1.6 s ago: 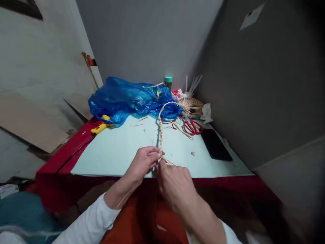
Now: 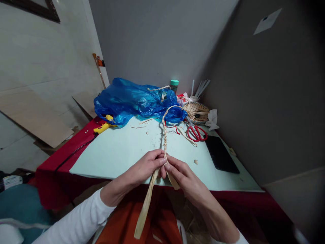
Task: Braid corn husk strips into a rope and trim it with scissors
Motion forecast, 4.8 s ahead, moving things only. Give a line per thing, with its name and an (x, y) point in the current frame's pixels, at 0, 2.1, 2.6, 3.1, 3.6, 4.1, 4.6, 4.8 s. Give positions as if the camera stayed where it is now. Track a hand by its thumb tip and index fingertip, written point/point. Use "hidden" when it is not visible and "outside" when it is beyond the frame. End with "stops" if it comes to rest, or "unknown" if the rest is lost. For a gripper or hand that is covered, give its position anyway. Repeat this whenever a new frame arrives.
thin corn husk strip: (186, 137) (189, 130) (185, 123) (180, 149) (173, 149) (166, 162) stops
right hand: (165, 161)/(158, 163) (194, 142)/(191, 143) (191, 140)/(191, 148) (190, 158)/(188, 153) (177, 154)/(175, 155) (168, 166)/(164, 165) (166, 172)/(160, 167) (166, 174)/(160, 167)

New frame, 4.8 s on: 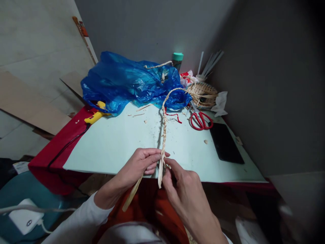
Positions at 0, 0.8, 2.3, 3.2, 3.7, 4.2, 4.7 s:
long braided corn husk rope: (165, 126) (164, 126) (160, 129) (162, 133) (160, 134) (163, 134) (164, 132)
thin corn husk strip: (167, 165) (170, 174) hidden hidden hidden hidden hidden
left hand: (165, 154)/(170, 157) (166, 153)/(169, 155) (164, 162)/(167, 160) (155, 169)/(158, 174) (158, 177)/(162, 173) (165, 164)/(165, 162) (168, 165)/(164, 176)
right hand: (167, 170)/(159, 162) (173, 167)/(171, 171) (160, 162)/(154, 152) (162, 162)/(157, 170) (160, 165)/(156, 174) (165, 165)/(161, 174) (173, 173)/(168, 169)

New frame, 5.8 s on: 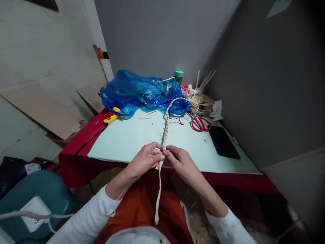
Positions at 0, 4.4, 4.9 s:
short twisted corn husk piece: (164, 80) (171, 78) (175, 78)
right hand: (163, 151)/(163, 159) (170, 90)/(164, 91) (164, 90)/(164, 87)

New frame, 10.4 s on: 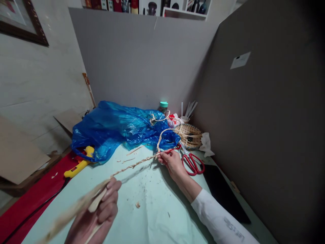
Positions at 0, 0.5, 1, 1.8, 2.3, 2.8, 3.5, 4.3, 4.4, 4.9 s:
long braided corn husk rope: (143, 161) (159, 173) (159, 171) (152, 163) (146, 158) (161, 148) (179, 148) (168, 152) stops
red twist tie: (167, 151) (161, 152) (156, 148) (166, 144) (157, 153) hidden hidden hidden hidden hidden
right hand: (158, 152)/(164, 153) (155, 156)/(159, 153) (160, 150)/(161, 144) (169, 145)/(170, 143) (166, 149)/(167, 144) unknown

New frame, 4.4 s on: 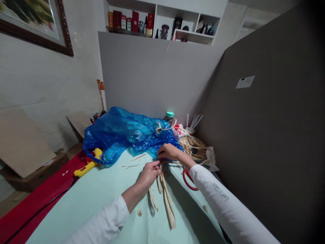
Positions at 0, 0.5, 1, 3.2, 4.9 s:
long braided corn husk rope: (173, 163) (172, 164) (174, 161) (169, 152) (179, 160)
left hand: (161, 172)/(166, 165) (160, 174)/(165, 167) (161, 173)/(163, 171) unknown
right hand: (160, 157)/(159, 158) (157, 159)/(157, 156) (153, 159)/(153, 155) (161, 168)/(156, 169) (171, 172)/(165, 172)

